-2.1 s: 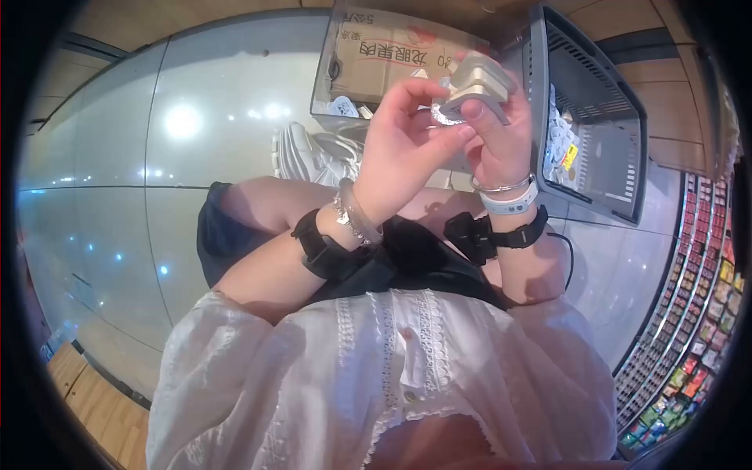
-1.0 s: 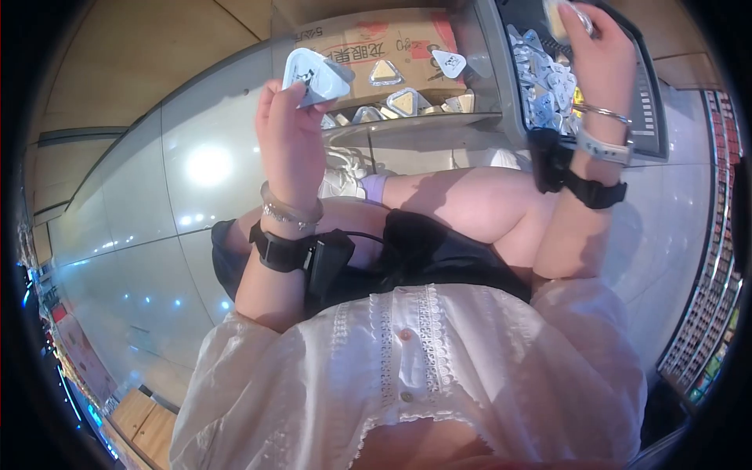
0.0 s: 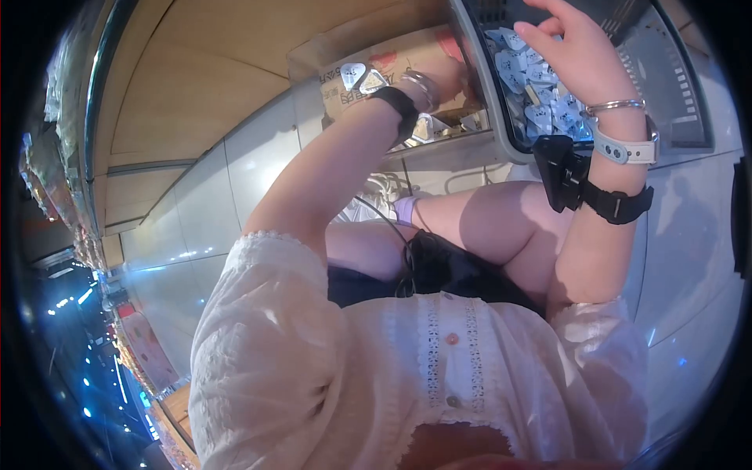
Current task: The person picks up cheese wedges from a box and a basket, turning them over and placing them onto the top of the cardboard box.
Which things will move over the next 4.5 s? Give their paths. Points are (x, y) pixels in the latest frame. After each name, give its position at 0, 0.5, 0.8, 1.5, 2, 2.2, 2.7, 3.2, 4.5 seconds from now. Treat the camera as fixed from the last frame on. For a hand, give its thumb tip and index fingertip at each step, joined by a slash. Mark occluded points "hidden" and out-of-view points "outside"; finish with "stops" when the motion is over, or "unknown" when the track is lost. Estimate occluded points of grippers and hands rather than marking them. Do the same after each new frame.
white-lidded cheese wedge: (353, 75) (353, 75) (353, 75) (353, 75) (353, 75) (353, 75) (353, 75) hidden (367, 61)
white-lidded cheese wedge: (432, 67) (409, 43) (426, 29) hidden hidden hidden hidden hidden hidden
triangular packaged cheese wedge: (399, 102) (399, 102) (399, 102) hidden hidden hidden hidden (408, 62) hidden
triangular packaged cheese wedge: (420, 127) (420, 127) (420, 127) (420, 127) hidden hidden hidden (433, 45) hidden
left hand: (460, 90)/(458, 76) (407, 45)/(406, 38) (422, 34)/(414, 28) (418, 115)/(430, 99) (416, 132)/(447, 126) (415, 137)/(446, 128) (402, 129)/(406, 123) (442, 79)/(411, 13) (364, 73)/(372, 53)
right hand: (517, 29)/(530, 5) (454, 52)/(465, 26) (447, 34)/(452, 11) (534, 33)/(544, 14) (510, 27)/(521, 11) (503, 23)/outside (499, 24)/(508, 4) (428, 84)/(421, 11) (514, 30)/(534, 9)

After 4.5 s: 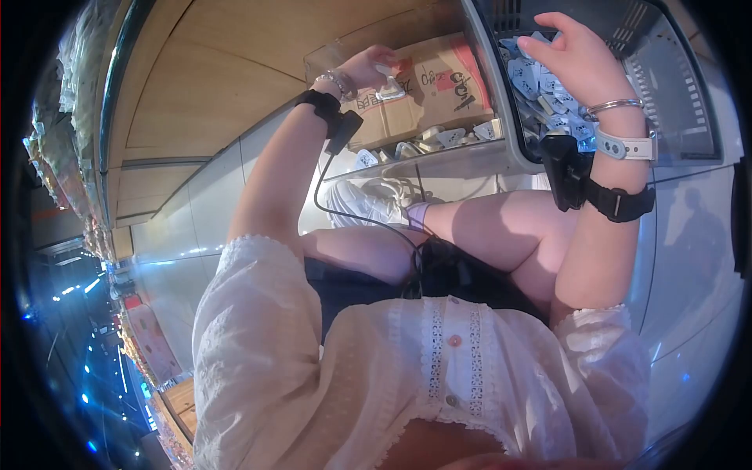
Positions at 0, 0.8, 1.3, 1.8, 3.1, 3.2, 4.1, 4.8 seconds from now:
triangular packaged cheese wedge: (390, 89) (394, 91) (390, 74) hidden hidden hidden hidden hidden
left hand: (381, 80)/(388, 60) (391, 99)/(398, 81) (383, 118)/(354, 43) (349, 151)/(349, 132) (280, 135)/(281, 123) (280, 138)/(281, 127) (292, 146)/(292, 130) (269, 159)/(263, 152)
right hand: (524, 44)/(544, 22) (500, 47)/(518, 23) (390, 97)/(379, 57) unknown

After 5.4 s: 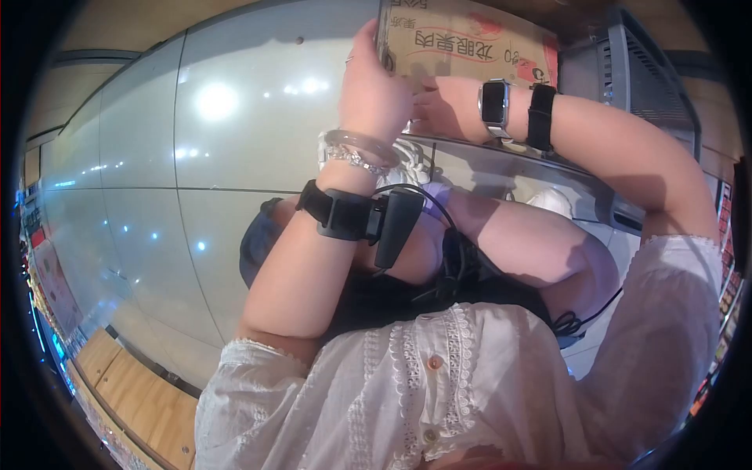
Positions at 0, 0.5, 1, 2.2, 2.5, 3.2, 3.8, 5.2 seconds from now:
pair of cheese wedges: hidden hidden hidden (492, 126) (524, 102) (529, 118) hidden hidden
right hand: (436, 129)/(416, 124) (477, 124)/(438, 129) (485, 129)/(451, 132) (498, 147)/(479, 130) (520, 105)/(502, 88) (518, 90)/(498, 74) (647, 118)/(665, 113) (538, 135)/(518, 112)

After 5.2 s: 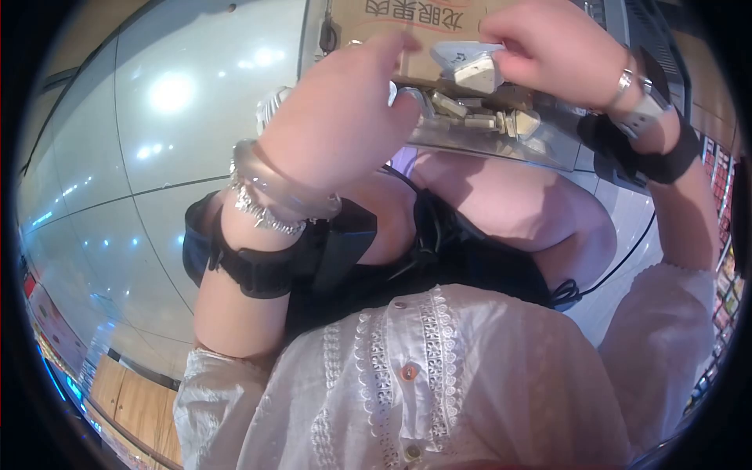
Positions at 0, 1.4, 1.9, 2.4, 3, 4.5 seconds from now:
speckled cheese wedge: (470, 67) outside outside outside hidden hidden
left hand: (401, 88)/(408, 52) outside outside (456, 20)/outside (440, 30)/outside outside
right hand: (526, 73)/(496, 44) (451, 93)/(437, 86) outside outside unknown

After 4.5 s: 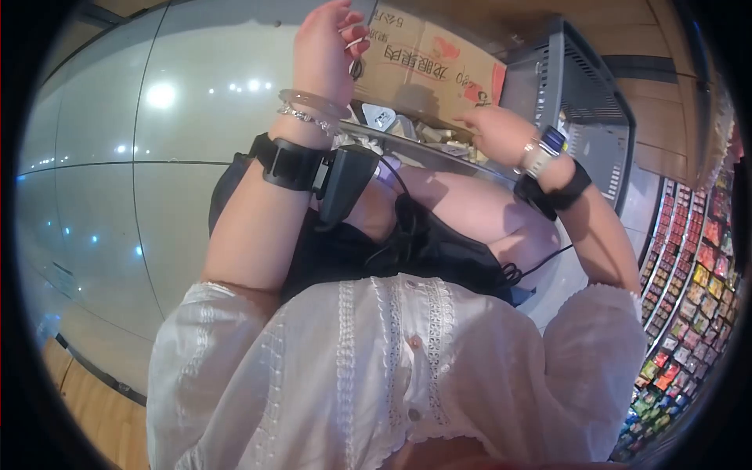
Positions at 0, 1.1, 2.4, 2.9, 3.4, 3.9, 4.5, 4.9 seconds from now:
left hand: (336, 9)/(343, 4) (386, 36)/(391, 31) unknown
right hand: (481, 135)/(461, 111) (415, 139)/(394, 134) (472, 152)/(462, 151) (495, 159)/(459, 140) (475, 155)/(452, 146) (475, 157)/(452, 142) (485, 159)/(457, 149) (484, 158)/(453, 151)

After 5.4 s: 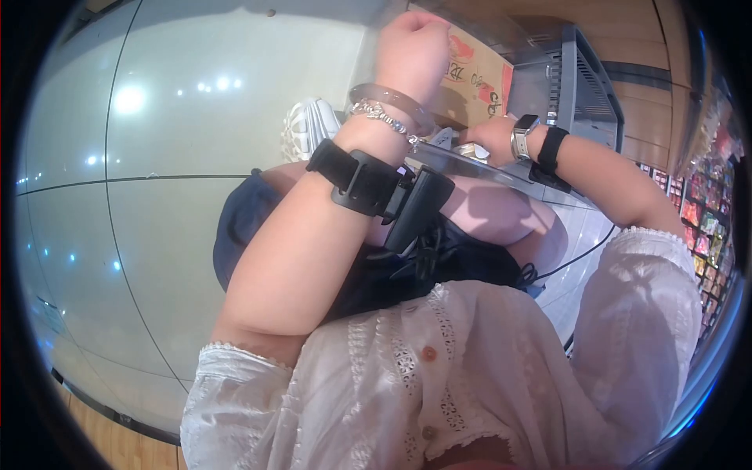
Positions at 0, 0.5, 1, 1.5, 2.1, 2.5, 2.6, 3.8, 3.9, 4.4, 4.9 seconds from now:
handful of cheese wedges: (472, 150) (471, 129) (504, 140) (560, 126) (577, 127) (626, 137) (627, 139) (572, 144) (573, 147) (560, 155) (635, 157)
speckled cheese wedge: hidden hidden (460, 136) (485, 163) (484, 168) (487, 165) (483, 162) (513, 108) (518, 112) (509, 121) (506, 94)
left hand: (441, 29)/(445, 30) (474, 98)/(464, 94) (481, 165)/(458, 135) (486, 174)/(495, 156) (476, 183)/(498, 166) (478, 178)/(499, 155) (470, 173)/(494, 151) (509, 109)/(556, 60) (509, 111)/(562, 67) (510, 129)/(549, 68) (519, 86)/(514, 50)
right hand: (495, 160)/(467, 143) (472, 150)/(444, 122) (506, 149)/(492, 130) (580, 124)/(555, 88) (587, 126)/(582, 103) (633, 137)/(633, 123) (630, 133)/(631, 125) (559, 158)/(573, 130) (560, 160)/(575, 128) (557, 165)/(549, 111) (628, 161)/(637, 135)

